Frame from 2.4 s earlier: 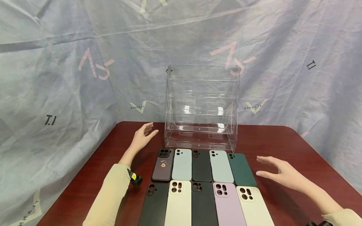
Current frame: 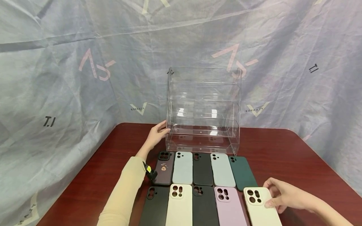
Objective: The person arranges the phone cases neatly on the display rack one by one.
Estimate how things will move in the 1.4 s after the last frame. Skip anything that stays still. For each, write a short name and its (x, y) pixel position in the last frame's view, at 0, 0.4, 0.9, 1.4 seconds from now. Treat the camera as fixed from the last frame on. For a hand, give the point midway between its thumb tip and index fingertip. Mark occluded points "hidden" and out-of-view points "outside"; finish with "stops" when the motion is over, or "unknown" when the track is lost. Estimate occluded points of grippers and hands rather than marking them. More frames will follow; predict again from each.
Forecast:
cream phone case: (262, 209) (263, 192) (258, 154) (253, 123)
right hand: (267, 196) (266, 169) (269, 136) (267, 105)

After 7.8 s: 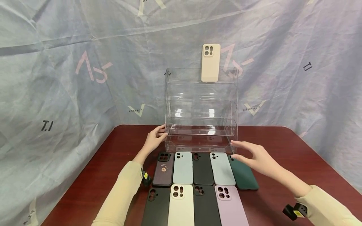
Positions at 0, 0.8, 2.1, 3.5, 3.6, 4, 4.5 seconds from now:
lilac phone case: (231, 207) (231, 207) (232, 210) (238, 160) (238, 153) (236, 126) (227, 94)
right hand: (234, 150) (231, 183) (238, 204) (250, 143) (250, 137) (249, 111) (240, 79)

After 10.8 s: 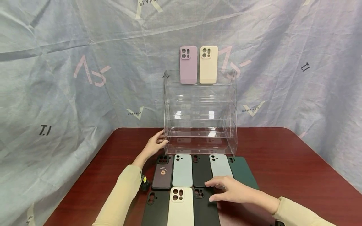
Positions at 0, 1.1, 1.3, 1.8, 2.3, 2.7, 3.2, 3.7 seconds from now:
black phone case: (206, 208) (208, 212) (210, 211) (213, 199) (215, 176) (218, 155) (221, 131) (222, 105)
right hand: (209, 192) (215, 202) (219, 201) (218, 177) (222, 157) (227, 137) (232, 113) (234, 88)

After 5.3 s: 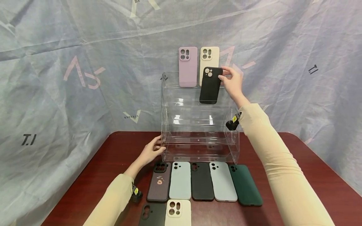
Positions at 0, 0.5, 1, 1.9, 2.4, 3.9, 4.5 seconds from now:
right hand: (222, 71) (222, 73) (226, 77) (222, 111) (207, 138) (185, 207) (188, 218)

